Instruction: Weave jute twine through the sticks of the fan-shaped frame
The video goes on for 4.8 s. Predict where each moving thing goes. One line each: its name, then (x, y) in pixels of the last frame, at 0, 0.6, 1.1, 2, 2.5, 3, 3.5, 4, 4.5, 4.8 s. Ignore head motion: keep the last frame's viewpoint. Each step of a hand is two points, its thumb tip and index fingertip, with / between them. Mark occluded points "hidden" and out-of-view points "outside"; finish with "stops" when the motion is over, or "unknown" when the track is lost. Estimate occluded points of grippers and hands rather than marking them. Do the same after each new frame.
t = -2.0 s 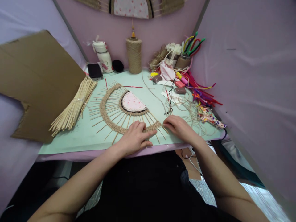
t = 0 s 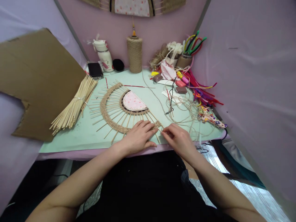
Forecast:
left hand: (158, 146)/(158, 129) (156, 133)/(157, 132) (154, 126)/(156, 127) (158, 131)/(160, 131) (157, 130)/(161, 130) (153, 133)/(158, 126) (153, 129)/(152, 132) (151, 131)/(151, 134) (151, 133)/(150, 135) (150, 133)/(148, 136)
right hand: (163, 132)/(164, 135) (162, 135)/(158, 133) (160, 137)/(155, 134) (169, 142)/(165, 137) (164, 148)/(160, 145) (159, 133)/(153, 131) (170, 126)/(167, 126) (164, 125)/(162, 127) (158, 130)/(154, 130) (163, 132)/(156, 131)

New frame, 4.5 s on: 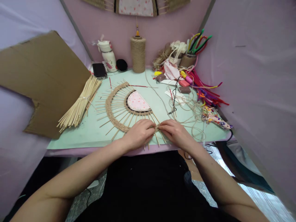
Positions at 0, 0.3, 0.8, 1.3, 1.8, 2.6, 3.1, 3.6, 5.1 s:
left hand: (154, 132)/(153, 135) (152, 133)/(151, 136) (152, 134)/(149, 137) (150, 138)/(149, 139) (158, 124)/(156, 124) (155, 125)/(164, 126) (158, 123)/(166, 122) (157, 123)/(166, 120) (159, 124)/(165, 124)
right hand: (161, 130)/(157, 130) (166, 132)/(158, 130) (159, 150)/(155, 146) (157, 151)/(152, 146) (169, 142)/(165, 132) (164, 152)/(158, 143) (164, 150)/(159, 141) (163, 148)/(158, 138) (154, 160)/(151, 141)

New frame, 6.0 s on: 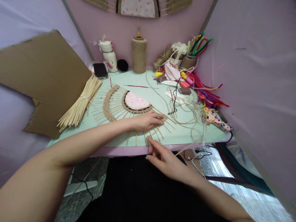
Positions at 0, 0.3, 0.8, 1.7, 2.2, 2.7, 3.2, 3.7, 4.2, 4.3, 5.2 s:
left hand: (159, 124)/(165, 124) (156, 121)/(165, 123) (141, 136)/(147, 137) (150, 124)/(156, 125) (150, 129)/(156, 131) (149, 128)/(155, 131) (145, 120)/(155, 119) (140, 129)/(147, 128) (145, 127)/(151, 127) (145, 130)/(152, 132) (138, 131)/(144, 132)
right hand: (148, 156)/(144, 141) (140, 147)/(139, 135) (143, 151)/(141, 148) (156, 154)/(152, 143) (154, 153)/(150, 143) (148, 152)/(146, 140) (143, 143)/(142, 132) (144, 146)/(144, 134) (146, 147)/(148, 135) (147, 149)/(148, 136) (173, 135)/(169, 123)

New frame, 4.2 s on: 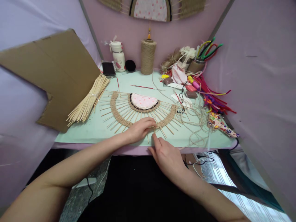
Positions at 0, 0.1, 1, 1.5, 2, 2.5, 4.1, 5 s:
fan-shaped stick frame with jute weave: (142, 113) (143, 114) (141, 113) (140, 112) (135, 115) (120, 96) (104, 72) (103, 71)
loose jute twine strand: (196, 117) (196, 117) (195, 112) (195, 112) (195, 112) (189, 104) (187, 111) (180, 110)
left hand: (151, 128)/(157, 128) (151, 130)/(157, 133) (144, 131)/(150, 132) (146, 105)/(150, 99) (145, 103)/(143, 99) (132, 65)/(130, 64) (82, 79)/(89, 77) (84, 79)/(93, 78)
right hand: (151, 148)/(153, 135) (152, 149)/(153, 137) (179, 137)/(176, 125) (169, 113)/(168, 103) (171, 110)/(176, 96) (202, 83)/(202, 81) (183, 117)/(189, 119) (200, 108)/(200, 104)

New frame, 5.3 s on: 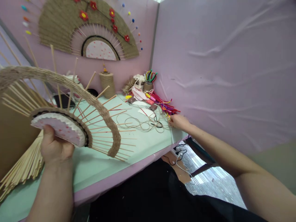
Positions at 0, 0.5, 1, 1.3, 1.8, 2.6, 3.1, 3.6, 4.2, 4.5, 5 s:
fan-shaped stick frame with jute weave: (65, 109) (65, 109) (64, 109) (64, 109) (60, 108) (65, 112) (62, 116) (63, 110) stops
loose jute twine strand: (149, 122) (149, 122) (150, 125) (144, 121) (140, 113) (139, 116) stops
floral-patterned glue gun: (171, 119) (171, 119) (171, 119) (171, 119) (171, 119) (171, 119) (171, 119) (171, 119) (173, 121) (167, 125) (169, 126)
black cord: (157, 120) (157, 120) (160, 126) (156, 124) (145, 116) (135, 112) stops
left hand: (46, 122)/(54, 118) (47, 122)/(55, 118) (46, 122)/(54, 118) (44, 122)/(51, 120) (41, 123)/(47, 122) (46, 127)/(52, 119) stops
right hand: (171, 122)/(172, 123) (174, 126)/(174, 127) (172, 145)/(172, 145) (146, 116)/(148, 116) (146, 96)/(148, 96) (151, 95)/(152, 94) (138, 85)/(138, 86) (133, 90)/(128, 87) (175, 125)/(175, 121) (172, 127)/(171, 125) (168, 121)/(170, 123)

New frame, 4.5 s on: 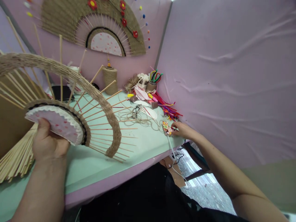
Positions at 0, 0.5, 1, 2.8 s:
left hand: (40, 115)/(49, 115) (40, 115)/(48, 115) (38, 119)/(47, 113) (35, 119)/(40, 116)
right hand: (173, 131)/(172, 128) (169, 124)/(171, 127) (165, 116)/(162, 110) (148, 90)/(152, 90)

